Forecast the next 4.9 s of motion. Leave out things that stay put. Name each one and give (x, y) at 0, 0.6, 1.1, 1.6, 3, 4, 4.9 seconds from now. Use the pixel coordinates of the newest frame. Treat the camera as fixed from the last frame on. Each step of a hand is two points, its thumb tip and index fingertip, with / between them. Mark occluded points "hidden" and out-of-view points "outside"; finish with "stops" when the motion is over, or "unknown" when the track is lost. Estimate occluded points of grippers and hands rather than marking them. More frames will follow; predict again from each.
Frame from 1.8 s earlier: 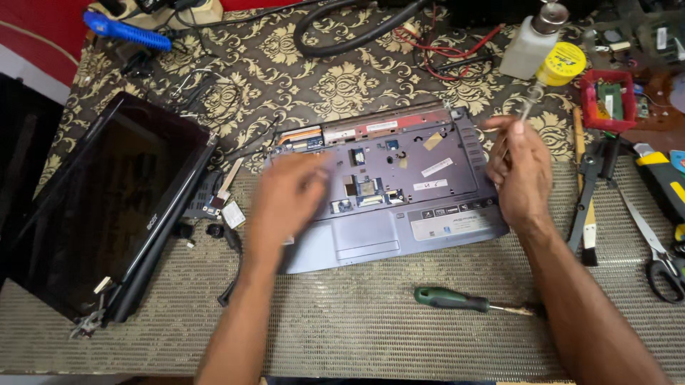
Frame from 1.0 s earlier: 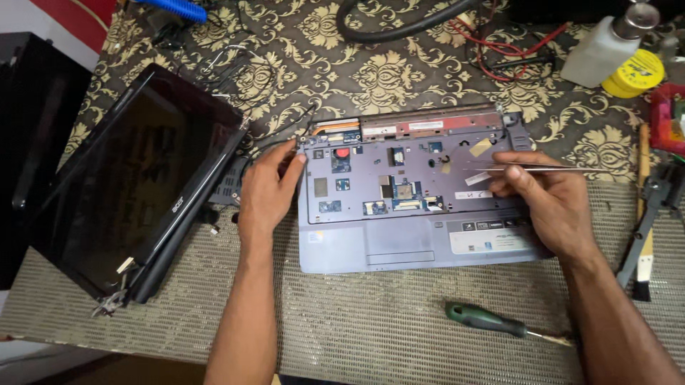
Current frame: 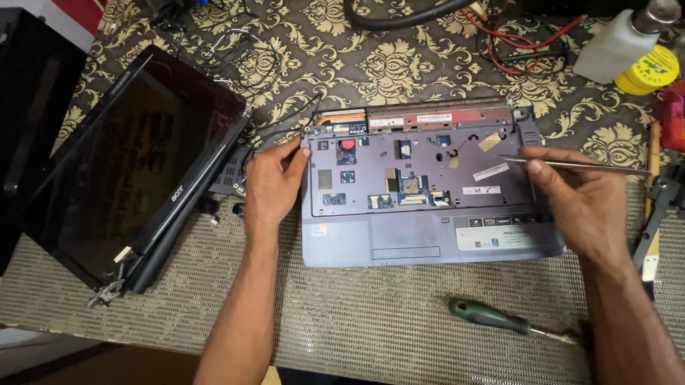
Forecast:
metal tweezers: (573, 165) (506, 177) (439, 180) (437, 181) (437, 180) (431, 188) (435, 182)
right hand: (530, 166)/(529, 152) (466, 187)/(459, 173) (410, 195)/(401, 189) (406, 196)/(399, 192) (408, 194)/(397, 190) (399, 199)/(389, 195) (406, 192)/(397, 188)

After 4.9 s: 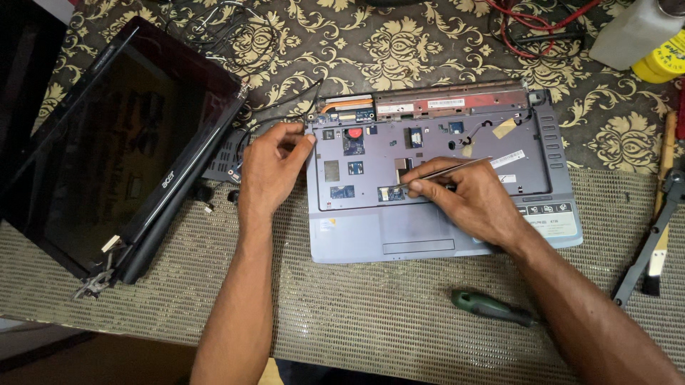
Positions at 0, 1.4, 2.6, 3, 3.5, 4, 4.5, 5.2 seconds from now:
metal tweezers: (444, 172) (446, 176) (475, 181) (463, 181) (425, 194) (421, 195) (418, 194) (414, 193)
right hand: (412, 181)/(403, 178) (412, 191)/(403, 188) (429, 192)/(418, 181) (478, 217)/(445, 164) (430, 201)/(417, 194) (424, 199)/(415, 192) (421, 197)/(410, 190) (420, 192)/(408, 188)

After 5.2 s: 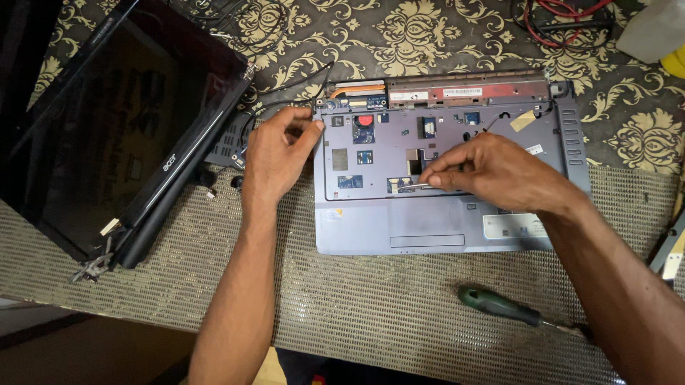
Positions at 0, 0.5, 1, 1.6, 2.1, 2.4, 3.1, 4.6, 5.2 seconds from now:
metal tweezers: (426, 185) (427, 183) (427, 183) (431, 186) (463, 155) (477, 182) (446, 168) (465, 189) (466, 184)
right hand: (433, 184)/(419, 180) (433, 181)/(419, 178) (432, 181)/(420, 175) (438, 187)/(431, 185) (478, 165)/(453, 157) (465, 206)/(455, 163) (437, 174)/(418, 172) (430, 201)/(420, 185) (428, 195)/(421, 179)

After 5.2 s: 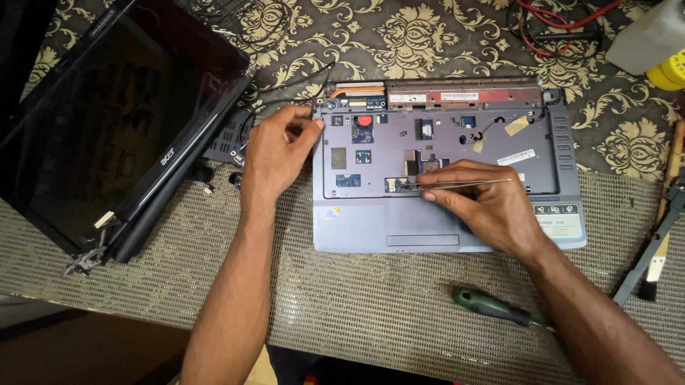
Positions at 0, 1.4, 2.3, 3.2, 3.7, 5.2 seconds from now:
metal tweezers: (462, 184) (461, 185) (459, 184) (463, 183) (473, 174) (404, 177)
left hand: (318, 127)/(312, 113) (318, 126)/(311, 114) (391, 182)/(384, 184) (388, 186)/(388, 176) (402, 183)/(396, 179) (391, 184)/(389, 173)
right hand: (425, 195)/(419, 179) (428, 194)/(422, 181) (429, 194)/(423, 183) (429, 195)/(423, 182) (445, 184)/(442, 165) (409, 186)/(409, 177)

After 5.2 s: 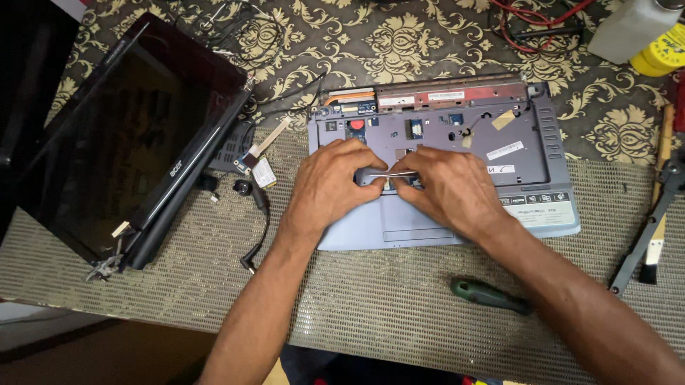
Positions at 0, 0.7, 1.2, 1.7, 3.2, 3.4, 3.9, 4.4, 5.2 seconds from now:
metal tweezers: (394, 174) (389, 174) (550, 159) (590, 166) (597, 167) (596, 166) (600, 166) (602, 165) (603, 149)
left hand: (383, 182)/(380, 171) (384, 179)/(381, 177) (357, 198)/(383, 183) (360, 195)/(392, 187) (431, 194)/(457, 177) (432, 191)/(456, 179) (431, 191)/(458, 178) (421, 183)/(445, 155) (191, 139)/(197, 121)
right hand: (399, 182)/(399, 174) (393, 186)/(404, 181) (523, 176)/(523, 165) (554, 170)/(554, 159) (558, 169)/(558, 159) (556, 169)/(556, 160) (559, 168)/(558, 160) (559, 167)/(561, 158) (601, 168)/(602, 141)

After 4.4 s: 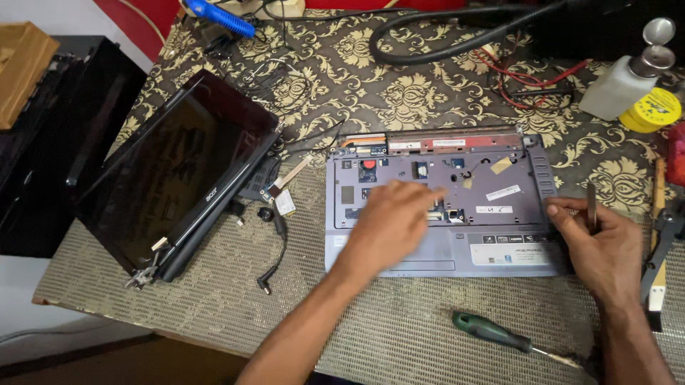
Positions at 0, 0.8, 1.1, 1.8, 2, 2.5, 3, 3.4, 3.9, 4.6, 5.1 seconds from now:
metal tweezers: (592, 209) (598, 196) (600, 198) (655, 176) (660, 195) (655, 192) (595, 197) (507, 197) (443, 197) (429, 199) (439, 194)
small circuit board with ribbon cable: (289, 176) (289, 176) (289, 176) (300, 168) hidden hidden hidden (288, 174) stops
left hand: (423, 216)/(446, 193) (230, 169)/(236, 155) (271, 171)/(274, 162) (293, 175)/(299, 166) (304, 178)/(311, 168) (330, 187)/(328, 170) (327, 184)/(328, 166) (332, 179)/(325, 157) stops
right hand: (553, 209)/(555, 201) (598, 213)/(596, 188) (602, 216)/(605, 189) (646, 193)/(635, 178) (674, 193)/(651, 176) (648, 195)/(646, 186) (566, 205)/(611, 176) (466, 203)/(459, 203) (412, 213)/(406, 207) (400, 210)/(395, 207) (407, 209)/(403, 205)

